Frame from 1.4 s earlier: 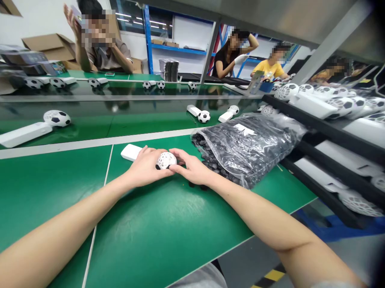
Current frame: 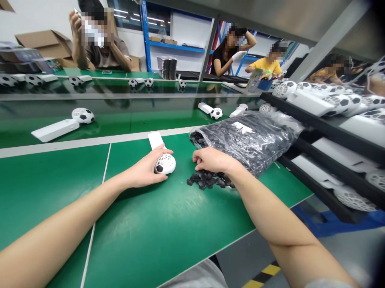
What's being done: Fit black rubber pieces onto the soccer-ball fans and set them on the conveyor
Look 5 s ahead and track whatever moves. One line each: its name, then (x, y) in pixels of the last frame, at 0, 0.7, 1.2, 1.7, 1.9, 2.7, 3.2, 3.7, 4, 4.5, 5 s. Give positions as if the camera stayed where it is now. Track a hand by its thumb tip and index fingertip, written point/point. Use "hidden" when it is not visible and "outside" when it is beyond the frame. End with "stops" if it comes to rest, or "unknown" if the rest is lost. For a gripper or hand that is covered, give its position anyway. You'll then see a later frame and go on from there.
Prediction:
white soccer-ball fan: (161, 154) (161, 155) (162, 154) (161, 155) (162, 155) (162, 154) (169, 158) (166, 156) (169, 160) stops
black rubber piece: hidden (189, 162) (179, 157) (178, 160) (174, 165) (168, 167) (171, 174) (167, 170) hidden hidden hidden
black rubber piece: hidden hidden hidden hidden hidden hidden hidden hidden (182, 151) (167, 167) (167, 167)
left hand: (166, 176)/(173, 153) (169, 177)/(173, 154) (168, 178)/(173, 155) (164, 178)/(172, 157) (165, 178)/(174, 158) (173, 173)/(173, 161) (173, 181)/(177, 164) (173, 177)/(170, 159) (160, 175)/(172, 157) (171, 174)/(171, 158) (168, 170)/(170, 160)
right hand: (197, 170)/(195, 163) (191, 166)/(187, 164) (181, 158)/(176, 157) (180, 160)/(179, 160) (176, 165)/(176, 165) (169, 170)/(173, 166) (204, 144)/(203, 143) (199, 145)/(197, 145) (184, 151)/(182, 152) (170, 169)/(170, 170) (167, 167)/(172, 165)

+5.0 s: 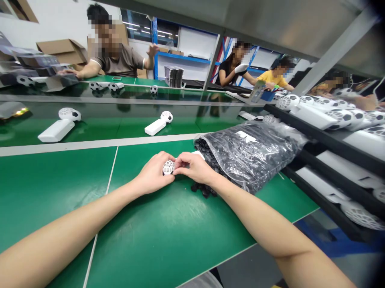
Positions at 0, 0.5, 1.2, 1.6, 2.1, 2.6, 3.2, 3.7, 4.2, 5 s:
white soccer-ball fan: (177, 164) (180, 165) (181, 164) (178, 165) (179, 166) (159, 142) (157, 122) stops
white soccer-ball fan with yellow light: (11, 111) (11, 111) (11, 111) (11, 111) (11, 111) (11, 111) (11, 111) (70, 103) (84, 110) (164, 157)
white soccer-ball fan with open handle: (61, 126) (61, 126) (61, 126) (61, 126) (61, 126) (61, 126) (113, 120) (114, 125) stops
black rubber piece: hidden hidden (201, 145) (175, 170) (172, 174) (153, 148) hidden hidden hidden hidden
black rubber piece: hidden hidden hidden hidden hidden (176, 166) (177, 167) (174, 167) (176, 163) (183, 158)
left hand: (173, 175)/(176, 165) (172, 176)/(176, 165) (172, 176)/(177, 165) (172, 177)/(176, 165) (170, 182)/(177, 163) (152, 157)/(153, 140) (135, 116)/(130, 110) (78, 110)/(70, 111) (97, 125)/(87, 121) (174, 168)/(168, 153)
right hand: (173, 172)/(177, 171) (209, 151)/(207, 149) (204, 147)/(201, 145) (178, 168)/(173, 167) (180, 163)/(178, 163) (179, 166)/(177, 167) (177, 169)/(174, 169) (177, 166)/(173, 170) (179, 162)/(176, 165) (185, 157)/(184, 158)

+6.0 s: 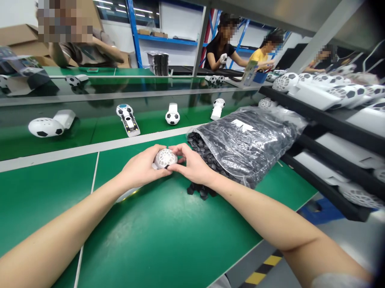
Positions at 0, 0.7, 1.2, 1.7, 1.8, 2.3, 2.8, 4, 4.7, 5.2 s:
white soccer-ball fan with yellow light: (152, 170) (154, 170) (148, 160) (150, 161) (149, 161) (149, 158) stops
black rubber piece: (168, 167) (168, 168) (156, 168) hidden hidden hidden hidden hidden hidden hidden
black rubber piece: hidden hidden (189, 150) (172, 159) (173, 158) (175, 158) (165, 168) hidden (169, 170) (168, 169)
left hand: (172, 170)/(168, 151) (169, 171)/(166, 148) (150, 165)/(169, 150) (173, 162)/(170, 161) (172, 161)/(169, 163) (169, 176)/(168, 154) (171, 175)/(170, 153) (171, 175)/(168, 153) (172, 177)/(168, 153) (172, 173)/(168, 155)
right hand: (168, 168)/(172, 155) (180, 150)/(182, 148) (189, 150)/(189, 152) (175, 161)/(171, 161) (175, 160)/(170, 159) (179, 162)/(171, 161) (168, 167)/(163, 169) (177, 167)/(174, 170) (171, 168)/(170, 170) (167, 169)/(168, 156)

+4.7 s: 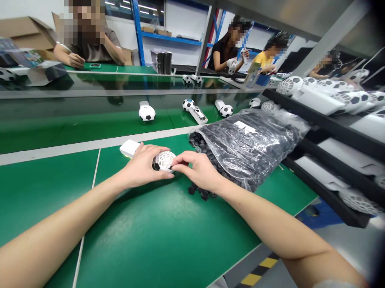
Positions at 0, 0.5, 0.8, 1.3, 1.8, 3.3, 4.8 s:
white soccer-ball fan with yellow light: (151, 157) (152, 156) (153, 156) (158, 156) (164, 155) (166, 155) (152, 151)
black rubber piece: (171, 170) (170, 168) (168, 168) (167, 169) (156, 170) hidden hidden
black rubber piece: hidden hidden hidden hidden hidden (195, 151) (155, 163)
left hand: (174, 176)/(170, 152) (174, 172)/(170, 154) (174, 173)/(173, 155) (172, 174)/(170, 151) (168, 178)/(174, 154) (167, 175)/(171, 159) (157, 167)/(156, 156)
right hand: (174, 167)/(172, 169) (169, 168)/(170, 155) (169, 168)/(170, 155) (190, 154)/(192, 154) (187, 159)/(183, 159) (194, 155)/(194, 152) (155, 165)/(159, 163)

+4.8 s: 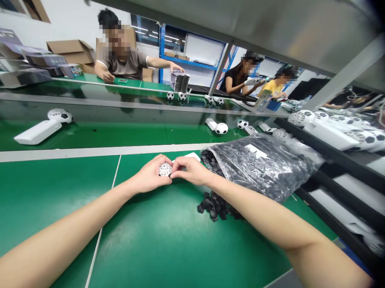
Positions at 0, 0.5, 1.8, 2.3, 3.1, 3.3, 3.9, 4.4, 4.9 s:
white soccer-ball fan with yellow light: (174, 166) (178, 165) (167, 127) (192, 136) stops
white soccer-ball fan: (217, 126) (217, 126) (231, 126) (205, 153) (173, 193) (175, 192) (176, 195) (177, 196) (173, 186)
black rubber piece: hidden hidden hidden hidden (200, 175) (200, 176) (185, 192) (182, 190) (169, 187)
left hand: (172, 180)/(172, 169) (172, 180)/(174, 170) (170, 143)/(158, 123) (194, 164)/(199, 141) (177, 191)/(174, 170) (180, 190)/(177, 164) (180, 192)/(181, 168) (187, 193)/(184, 175) (164, 183)/(180, 169)
right hand: (171, 178)/(175, 176) (172, 178)/(176, 176) (228, 126)/(232, 126) (201, 165)/(195, 151) (207, 175)/(205, 178) (203, 178)/(204, 180) (188, 193)/(185, 192) (182, 192)/(183, 174) (198, 176)/(196, 175)

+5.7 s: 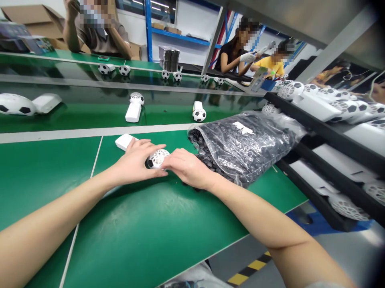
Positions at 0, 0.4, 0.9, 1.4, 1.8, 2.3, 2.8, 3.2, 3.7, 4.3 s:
white soccer-ball fan: (144, 153) (144, 154) (144, 153) (147, 153) (153, 152) (156, 154) (159, 153) (158, 153) (161, 155) (165, 158)
black rubber piece: (165, 168) (162, 168) (163, 165) (161, 167) (155, 169) (153, 172) hidden hidden hidden hidden
black rubber piece: hidden hidden hidden hidden (178, 165) (172, 167) (165, 170) (161, 171) hidden hidden
black rubber piece: hidden hidden hidden hidden hidden hidden hidden hidden (180, 158) (171, 162)
left hand: (167, 173)/(165, 148) (167, 172)/(164, 149) (165, 170)/(165, 150) (166, 174)/(165, 148) (160, 175)/(167, 152) (165, 180)/(170, 159) (165, 173)/(171, 161) (165, 179)/(168, 162) (154, 175)/(165, 154) (151, 174)/(167, 157)
right hand: (167, 167)/(161, 172) (166, 167)/(166, 168) (163, 166)/(168, 156) (185, 186)/(184, 182) (183, 170)/(180, 171) (170, 171)/(162, 177) (163, 170)/(171, 161) (197, 156)/(196, 155) (180, 161)/(177, 160) (175, 164)/(169, 163)

